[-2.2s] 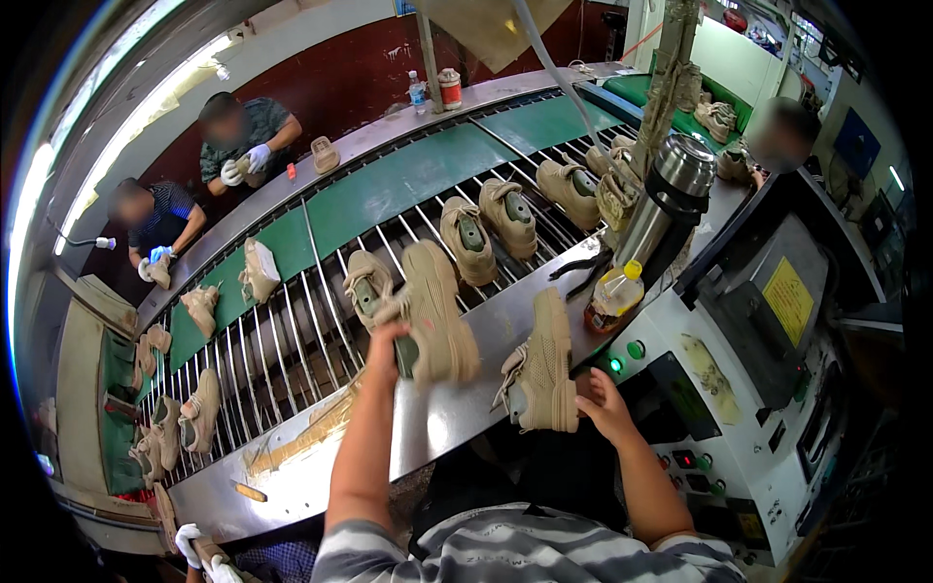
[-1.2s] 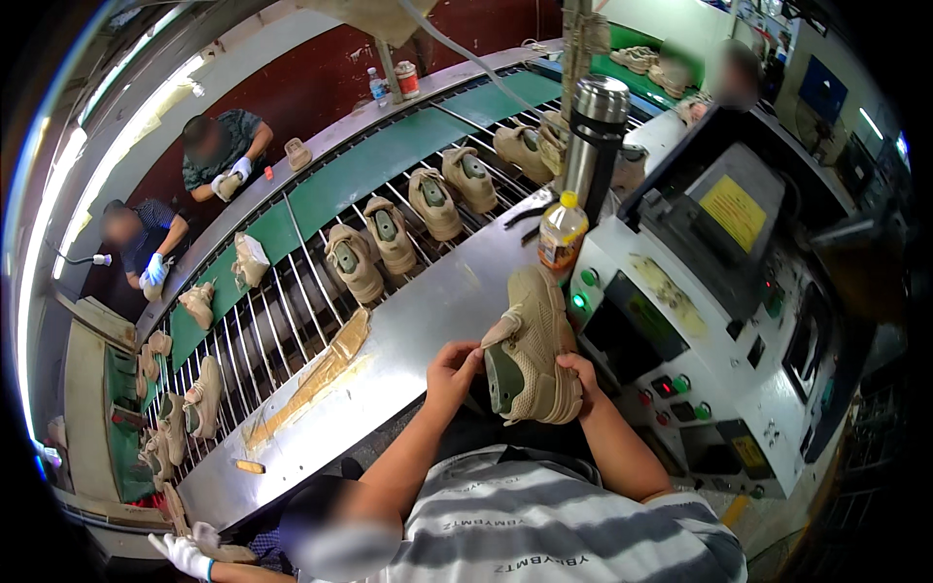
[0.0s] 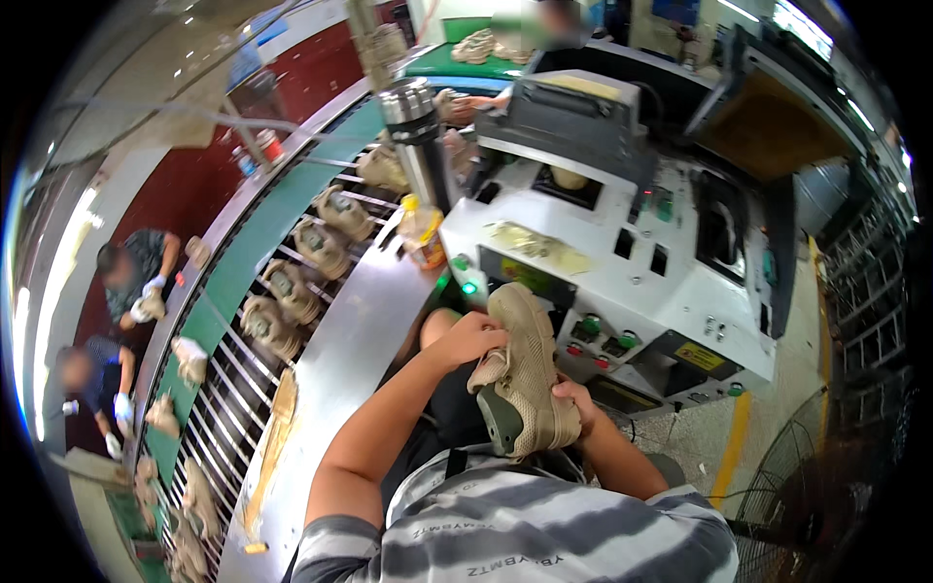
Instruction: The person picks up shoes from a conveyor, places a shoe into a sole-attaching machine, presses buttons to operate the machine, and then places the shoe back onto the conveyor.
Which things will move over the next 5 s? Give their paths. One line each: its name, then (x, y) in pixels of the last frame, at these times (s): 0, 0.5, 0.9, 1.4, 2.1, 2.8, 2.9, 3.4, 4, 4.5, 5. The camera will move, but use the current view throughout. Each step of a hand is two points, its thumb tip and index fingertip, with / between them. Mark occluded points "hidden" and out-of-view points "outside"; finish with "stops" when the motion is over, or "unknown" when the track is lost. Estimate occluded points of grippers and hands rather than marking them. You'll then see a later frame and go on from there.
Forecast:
beige sneaker on a green last: (522, 372) (740, 284) (735, 212) stops
beige sneaker on a green last: (569, 178) (569, 178) (569, 178) (569, 178) (569, 178) (584, 143) (583, 141) (587, 172) (269, 383) (258, 350) (266, 346)
left hand: (501, 340)/(497, 347) (522, 371)/(520, 367) (520, 357)/(518, 355) (525, 359)/(522, 357) (585, 356)/(586, 358) (335, 445)/(339, 443) (336, 440)/(339, 440) (381, 399)/(378, 392) (268, 423)/(272, 407) (266, 356)/(248, 360) (200, 420)/(195, 427)
right hand: (557, 389)/(522, 369) (744, 318)/(750, 285) (735, 206)/(752, 194) (728, 225)/(746, 220) (686, 379)/(687, 385) (561, 141)/(593, 137) (567, 138)/(609, 135) (555, 194)/(571, 181) (374, 355)/(361, 345) (386, 299)/(372, 316) (396, 302)/(381, 327)

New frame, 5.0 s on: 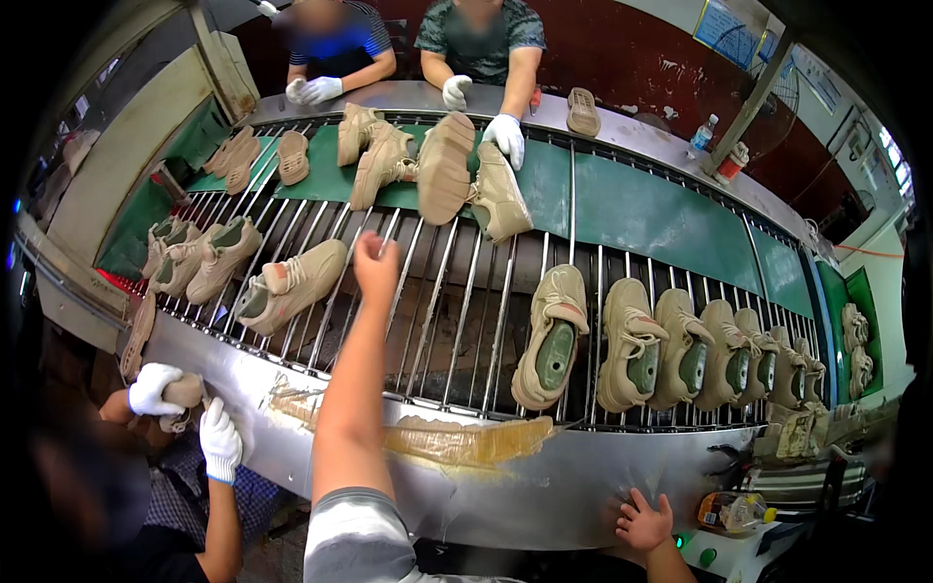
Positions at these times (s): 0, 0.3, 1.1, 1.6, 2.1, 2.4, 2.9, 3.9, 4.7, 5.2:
beige sneaker on a green last: (445, 168) (445, 168) (467, 292) outside outside outside outside outside hidden hidden
left hand: (393, 242)/(376, 233) (440, 223)/(400, 207) (476, 270)/(430, 246) outside outside outside (511, 488)/(510, 485) (696, 561)/(699, 542) (570, 526)/(572, 524) outside
right hand: (663, 494)/(635, 489) (659, 502)/(632, 497) (583, 528)/(614, 499) outside outside outside unknown

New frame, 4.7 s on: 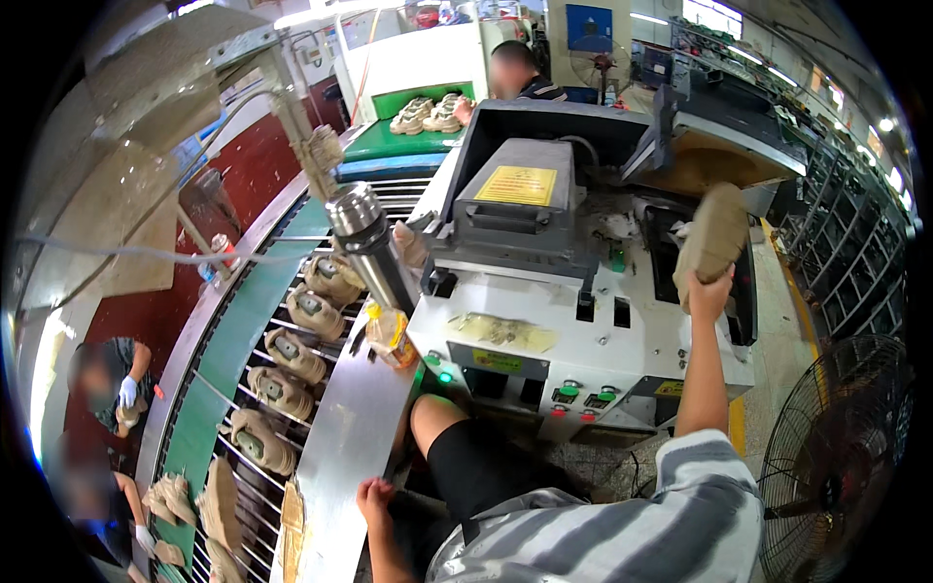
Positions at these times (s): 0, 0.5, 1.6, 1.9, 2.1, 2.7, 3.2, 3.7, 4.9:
beige sneaker on a green last: (711, 243) (601, 322) (258, 463) (265, 449) stops
beige sneaker on a green last: (219, 503) (219, 503) (219, 503) (207, 475) (213, 479) (256, 544) (439, 428) (702, 282) (680, 244)
left hand: (374, 482)/(376, 480) (490, 469)/(481, 421) (269, 472)/(247, 471) (240, 492)/(212, 486) (230, 495)/(210, 480) (267, 576)/(268, 545) (438, 484)/(448, 485) (492, 457)/(490, 477) (590, 422)/(586, 422)
right hand: (694, 270)/(732, 262) (614, 336)/(603, 325) (359, 457)/(360, 455) (362, 458)/(364, 456) (359, 459)/(361, 458) (362, 474)/(356, 468) (478, 426)/(436, 413) (710, 284)/(726, 264) (728, 391)/(727, 396)

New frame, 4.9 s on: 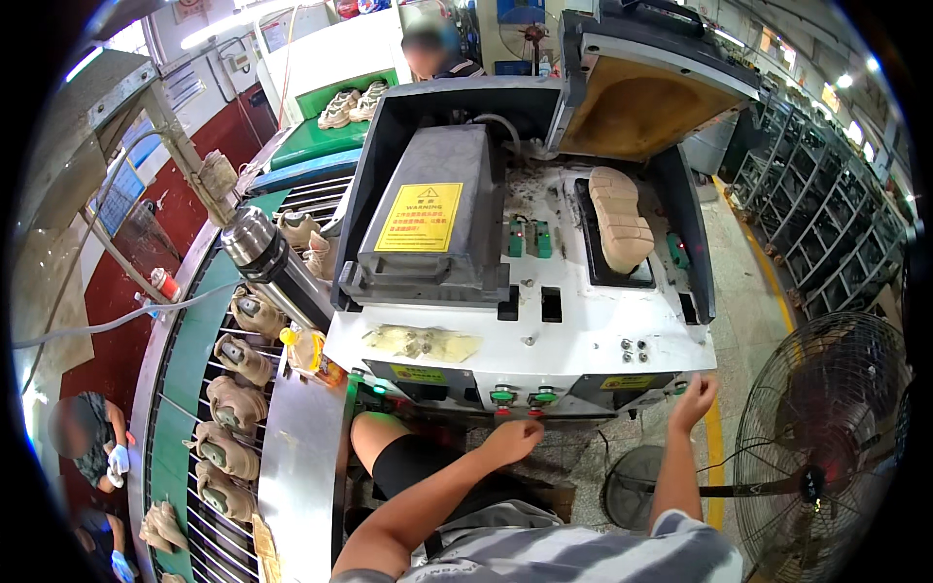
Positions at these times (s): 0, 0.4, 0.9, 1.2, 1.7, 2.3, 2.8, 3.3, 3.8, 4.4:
beige sneaker on a green last: hidden hidden hidden (419, 247) (426, 213) (433, 209) (426, 183) (426, 184) (428, 179) (430, 279)
left hand: (539, 432)/(536, 431) (480, 417)/(484, 417) (298, 462)/(301, 463) (309, 469)/(311, 471) (308, 472)/(312, 474) (309, 474)/(314, 475) (307, 473)/(311, 474) (308, 473)/(311, 474) (309, 473)/(313, 474) (324, 479)/(306, 468)
right hand: (695, 377)/(694, 382) (615, 416)/(616, 419) (468, 437)/(463, 419) (477, 368)/(477, 363) (423, 227)/(439, 196) (424, 214)/(456, 191) (417, 219)/(446, 197) (418, 225)/(443, 194) (418, 225)/(449, 193) (407, 320)/(415, 297)

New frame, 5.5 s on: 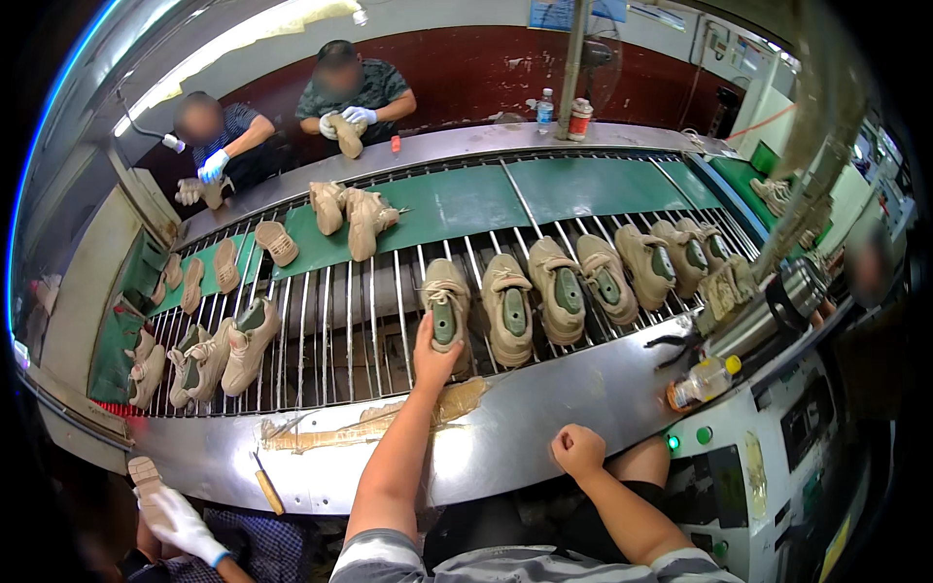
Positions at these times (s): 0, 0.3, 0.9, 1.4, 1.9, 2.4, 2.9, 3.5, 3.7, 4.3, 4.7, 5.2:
beige sneaker on a green last: (445, 309) (463, 317) stops
beige sneaker on a green last: (366, 222) (366, 222) (372, 216) (368, 322) (510, 538) (589, 542) (610, 551) (606, 544) (599, 548) (575, 548) (597, 534) (786, 453)
left hand: (460, 343)/(432, 313) (400, 307)/(397, 292) (381, 245)/(349, 232) (336, 361)/(339, 344) (423, 534)/(442, 516) (605, 474)/(605, 470) outside/(636, 581) (617, 571)/(623, 561) (640, 552)/(652, 529) (632, 542)/(636, 534) (599, 525)/(608, 513) (527, 453)/(525, 451)
right hand: (564, 437)/(568, 439) (565, 442)/(569, 444) (563, 450)/(565, 450) (557, 442)/(560, 445) (570, 489)/(524, 491) (638, 547)/(600, 544) (643, 549)/(622, 540) (640, 548)/(614, 544) (636, 551)/(612, 548) (620, 549)/(595, 550) (654, 557)/(625, 553) (821, 467)/(829, 448)

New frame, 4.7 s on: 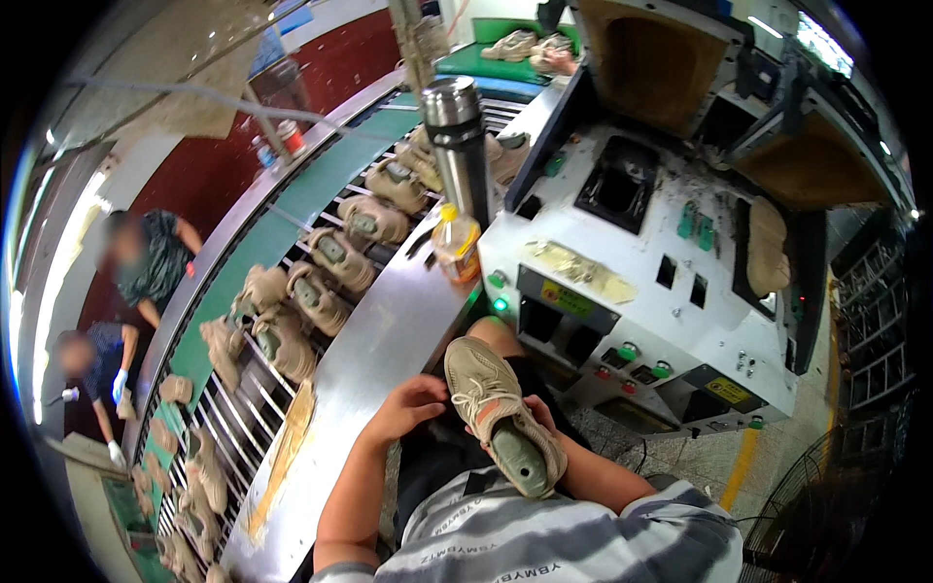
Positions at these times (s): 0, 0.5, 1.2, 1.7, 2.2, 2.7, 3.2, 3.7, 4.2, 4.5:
beige sneaker on a green last: (767, 248) (767, 248) (767, 248) (762, 241) (789, 242) (643, 292) (265, 380) (281, 362) (269, 349) (272, 347)
beige sneaker on a green last: (501, 414) (644, 221) (653, 183) (630, 180) (630, 180) hidden hidden hidden hidden hidden
beige sneaker on a green last: (261, 289) (261, 289) (261, 289) (261, 289) (261, 289) (261, 289) (261, 289) (261, 289) (261, 289) (273, 265)
left hand: (442, 407)/(442, 393) (379, 395)/(376, 395) (402, 381)/(403, 375) (486, 327)/(489, 307) (384, 411)/(389, 396) (485, 435)/(477, 377) (247, 407)/(242, 399) (276, 368)/(257, 377) (269, 345)/(248, 354) (259, 283)/(270, 295)
right hand: (522, 401)/(483, 416) (648, 201)/(650, 179) (627, 161)/(641, 157) (748, 237)/(766, 223) (770, 258)/(799, 262) (637, 359)/(641, 316) (436, 417)/(425, 388) (470, 390)/(472, 388) (475, 386)/(477, 385) (464, 387)/(468, 386)

